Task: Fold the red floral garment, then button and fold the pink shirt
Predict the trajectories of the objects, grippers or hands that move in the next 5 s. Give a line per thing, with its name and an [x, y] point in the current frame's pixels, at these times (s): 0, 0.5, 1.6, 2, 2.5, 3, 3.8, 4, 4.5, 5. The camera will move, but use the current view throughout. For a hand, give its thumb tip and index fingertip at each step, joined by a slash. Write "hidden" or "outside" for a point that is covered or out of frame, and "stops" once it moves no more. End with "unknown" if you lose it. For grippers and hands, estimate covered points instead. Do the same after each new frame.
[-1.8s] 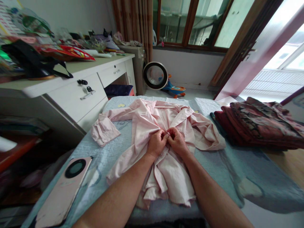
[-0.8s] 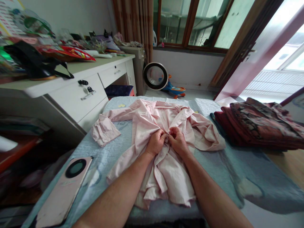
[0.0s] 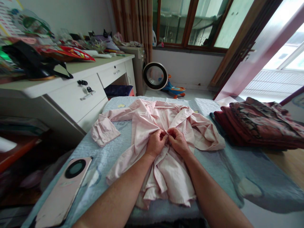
left hand: [167, 136]/[166, 136] [166, 137]/[166, 138] [164, 138]/[164, 141] [165, 140]/[164, 143] [163, 142]/[164, 143] [167, 137]/[167, 131] [162, 135]/[157, 131] [159, 137]/[157, 132] [158, 135]/[156, 132] [156, 131]/[157, 131]
right hand: [169, 137]/[167, 133] [170, 138]/[167, 134] [175, 132]/[172, 125] [177, 131]/[173, 128] [179, 129]/[175, 128] [174, 130]/[174, 133] [173, 132]/[171, 133] [173, 134]/[171, 135] [174, 136]/[173, 139] [168, 135]/[171, 139]

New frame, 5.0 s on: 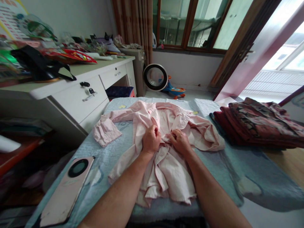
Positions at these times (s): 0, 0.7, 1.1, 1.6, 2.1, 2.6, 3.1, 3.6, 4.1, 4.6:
left hand: [157, 131]/[158, 131] [164, 136]/[164, 136] [164, 135]/[164, 136] [165, 134]/[164, 137] [167, 136]/[166, 135] [168, 135]/[166, 138] [164, 133]/[166, 130] [167, 134]/[165, 137] [166, 132]/[162, 137] [166, 137]/[163, 135]

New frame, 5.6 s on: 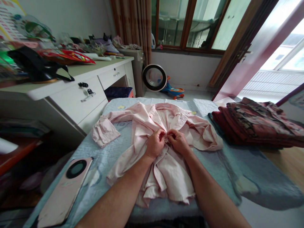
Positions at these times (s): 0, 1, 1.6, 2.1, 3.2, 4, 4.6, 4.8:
left hand: [164, 136]/[166, 135] [167, 140]/[166, 138] [168, 140]/[167, 141] [167, 141]/[167, 141] [168, 136]/[168, 136] [167, 139]/[168, 137] [166, 138]/[167, 140] [166, 138]/[167, 139]

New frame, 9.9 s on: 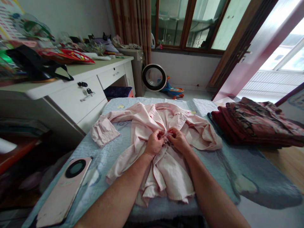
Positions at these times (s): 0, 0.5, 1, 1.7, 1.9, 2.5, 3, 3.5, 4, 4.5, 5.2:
left hand: [166, 137]/[166, 134] [165, 136]/[166, 135] [164, 134]/[165, 136] [167, 134]/[163, 135] [168, 135]/[165, 136] [166, 134]/[167, 135] [166, 135]/[166, 135] [165, 137]/[166, 135] [164, 137]/[165, 137] [165, 134]/[163, 138] [164, 137]/[162, 140]
right hand: [167, 136]/[167, 134] [167, 136]/[166, 134] [167, 134]/[166, 135] [170, 134]/[168, 135] [169, 135]/[167, 136] [166, 135]/[168, 135] [165, 135]/[167, 135] [165, 133]/[167, 136] [166, 134]/[168, 134] [165, 134]/[167, 134] [177, 126]/[176, 126]

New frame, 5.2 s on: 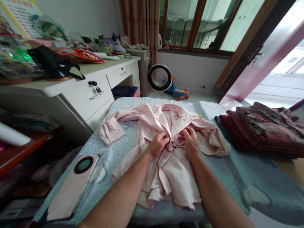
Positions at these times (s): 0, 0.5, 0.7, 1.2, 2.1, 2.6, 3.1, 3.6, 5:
left hand: [170, 139]/[168, 142] [170, 143]/[170, 146] [168, 131]/[169, 132] [171, 131]/[173, 128] [172, 133]/[172, 127] [170, 131]/[171, 127] [170, 136]/[173, 126] [168, 134]/[169, 128] [170, 129]/[172, 130]
right hand: [183, 129]/[182, 129] [183, 132]/[183, 126] [182, 135]/[178, 127] [178, 132]/[176, 130] [173, 131]/[171, 133] [172, 129]/[172, 129] [175, 128]/[175, 127] [174, 130]/[171, 129] [172, 129]/[172, 129]

